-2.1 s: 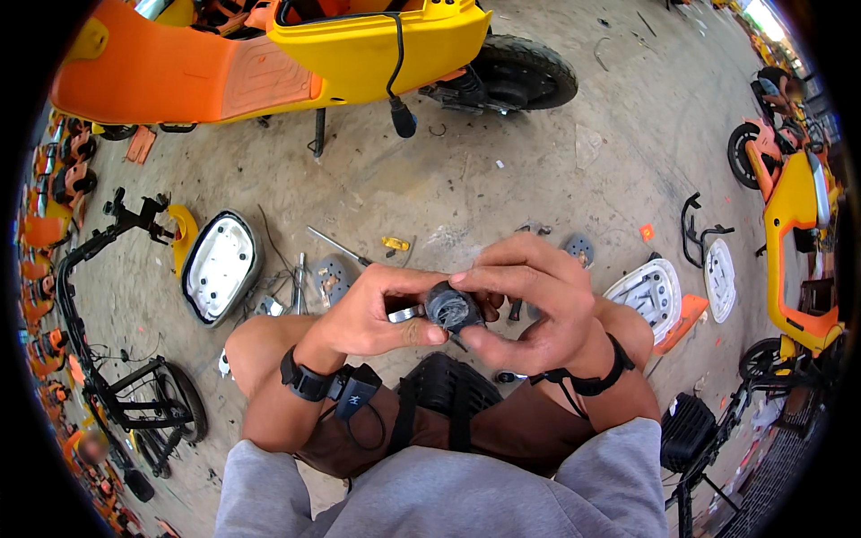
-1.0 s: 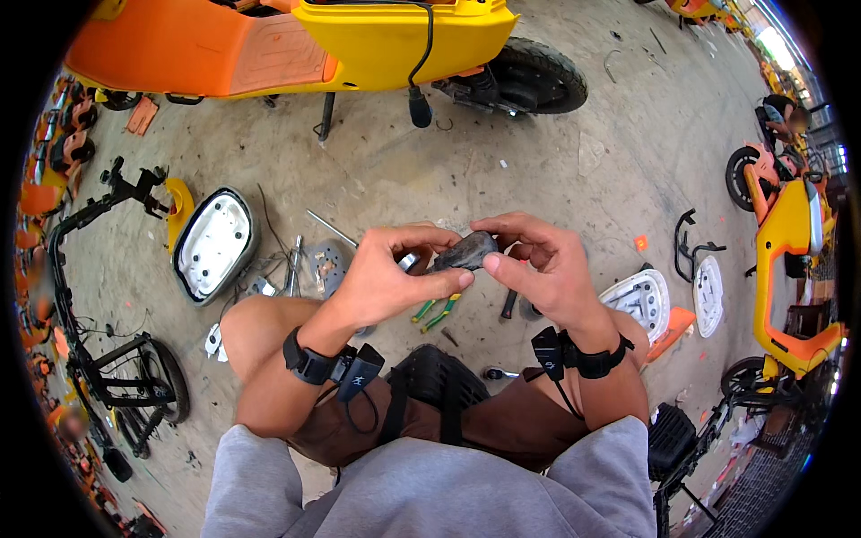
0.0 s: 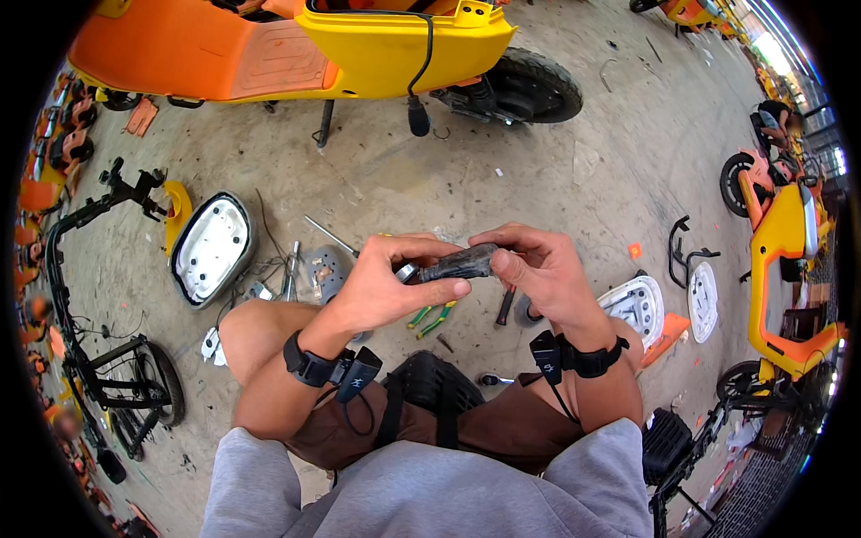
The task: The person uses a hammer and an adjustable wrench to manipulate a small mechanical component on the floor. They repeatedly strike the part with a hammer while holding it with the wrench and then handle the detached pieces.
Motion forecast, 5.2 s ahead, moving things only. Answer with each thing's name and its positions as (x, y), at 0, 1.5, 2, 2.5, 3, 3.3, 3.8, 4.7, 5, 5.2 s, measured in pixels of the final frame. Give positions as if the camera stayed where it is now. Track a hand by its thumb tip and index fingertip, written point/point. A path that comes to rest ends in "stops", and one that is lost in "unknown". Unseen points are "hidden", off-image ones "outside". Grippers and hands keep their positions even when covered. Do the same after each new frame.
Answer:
silver adjustable wrench: (406, 272) (433, 201) (428, 208) (409, 204) (403, 193) (399, 190) (401, 190) (414, 187) (426, 185) (431, 191)
small black plug connector: (461, 265) (455, 234) (453, 231) (447, 228) (443, 222) (440, 221) (442, 222) (444, 219) (455, 216) (455, 219)
left hand: (465, 288)/(461, 262) (403, 166)/(409, 181) (387, 172)/(393, 197) (362, 163)/(372, 188) (359, 146)/(367, 172) (358, 137)/(364, 161) (360, 138)/(365, 162) (375, 135)/(378, 158) (395, 140)/(395, 165) (399, 154)/(399, 178)
right hand: (491, 259)/(477, 245) (448, 251)/(454, 247) (447, 248)/(448, 242) (448, 247)/(445, 238) (449, 245)/(444, 235) (442, 243)/(438, 234) (440, 248)/(437, 239) (435, 248)/(432, 240) (444, 243)/(447, 230) (444, 248)/(447, 235)

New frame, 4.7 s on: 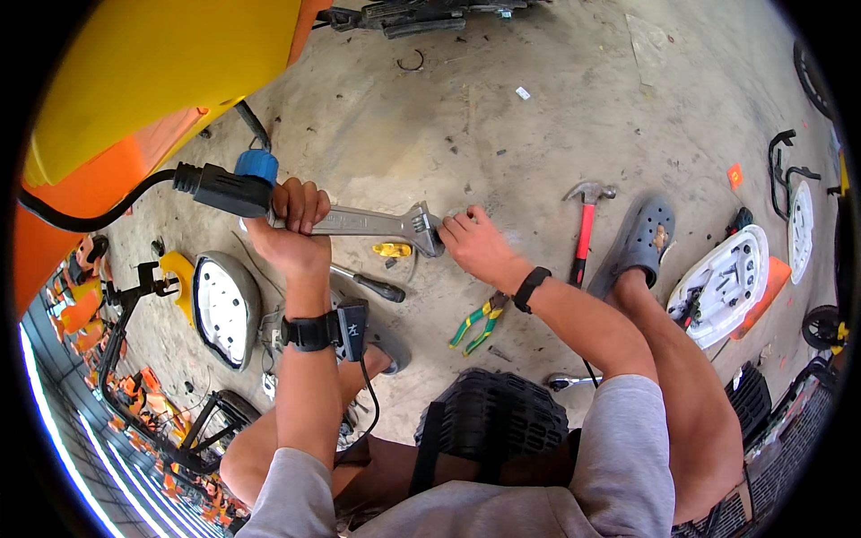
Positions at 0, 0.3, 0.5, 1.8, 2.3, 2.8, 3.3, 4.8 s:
silver adjustable wrench: (361, 223) (368, 230) (377, 247) (383, 253) (435, 217) (405, 227) (409, 230) (354, 217)
small black plug connector: (440, 235) (455, 230) (457, 229) (461, 222) stops
red-handled claw hammer: (584, 235) (584, 235) (584, 235) (581, 236) (485, 278) (503, 269) (535, 231) (469, 290)
left hand: (249, 187)/(279, 212) (270, 191)/(301, 222) (281, 223)/(313, 250) (391, 221)/(396, 238) (450, 189)/(442, 208) (417, 199)/(418, 219) (420, 200)/(415, 222) (358, 180)/(368, 197)
right hand: (456, 241)/(448, 230) (466, 234)/(465, 211) (468, 239)/(469, 216) (566, 274)/(579, 278) (488, 309)/(489, 324) (497, 304)/(488, 317) (525, 276)/(496, 302) (474, 318)/(467, 342)

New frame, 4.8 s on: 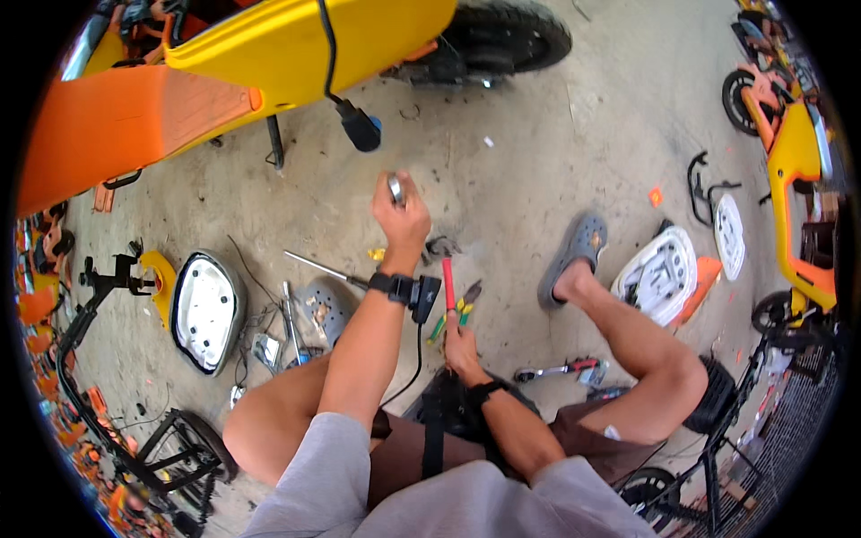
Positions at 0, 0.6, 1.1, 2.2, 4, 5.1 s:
silver adjustable wrench: (396, 190) (402, 196) (396, 197) (378, 209) (365, 215) (377, 246)
small black plug connector: (438, 241) (438, 241) (438, 241) (438, 241) (438, 241) (468, 252)
red-handled claw hammer: (448, 286) (536, 225) (494, 243) (573, 199) hidden (528, 259)
left hand: (407, 163)/(405, 180) (411, 177)/(410, 194) (405, 178)/(407, 194) (385, 189)/(388, 202) (360, 199)/(364, 207) (351, 211)/(360, 223)
right hand: (451, 313)/(444, 339) (528, 257)/(501, 288) (494, 275)/(480, 304) (551, 239)/(512, 265) (788, 159)/(638, 191) (479, 250)/(462, 247)

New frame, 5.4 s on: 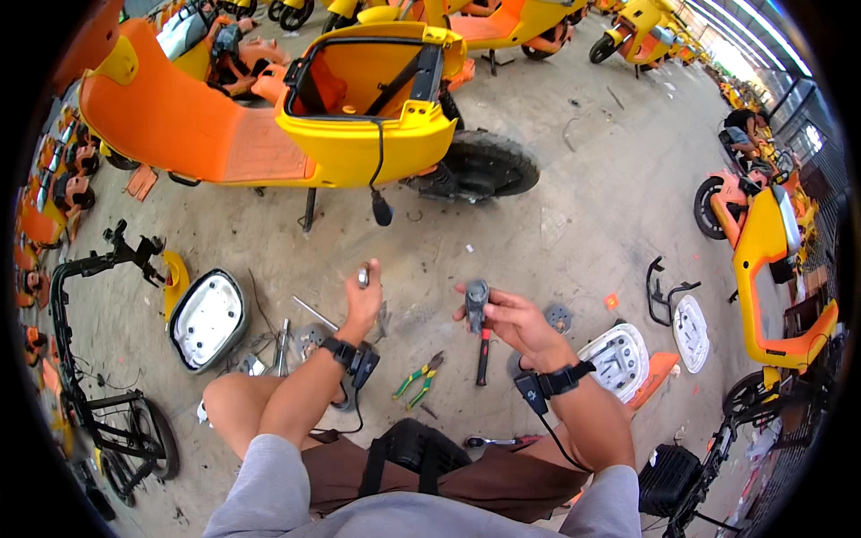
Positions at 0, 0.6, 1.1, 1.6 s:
silver adjustable wrench: (366, 282) (386, 325) (380, 339) (358, 338)
small black plug connector: (476, 303) (461, 312) (413, 315) (393, 322)
left hand: (372, 257)/(373, 278) (432, 338)/(440, 294) (428, 360)/(437, 307) (408, 356)/(414, 316)
right hand: (487, 302)/(461, 287) (483, 320)/(457, 305) (448, 345)/(447, 303) (423, 354)/(424, 321)

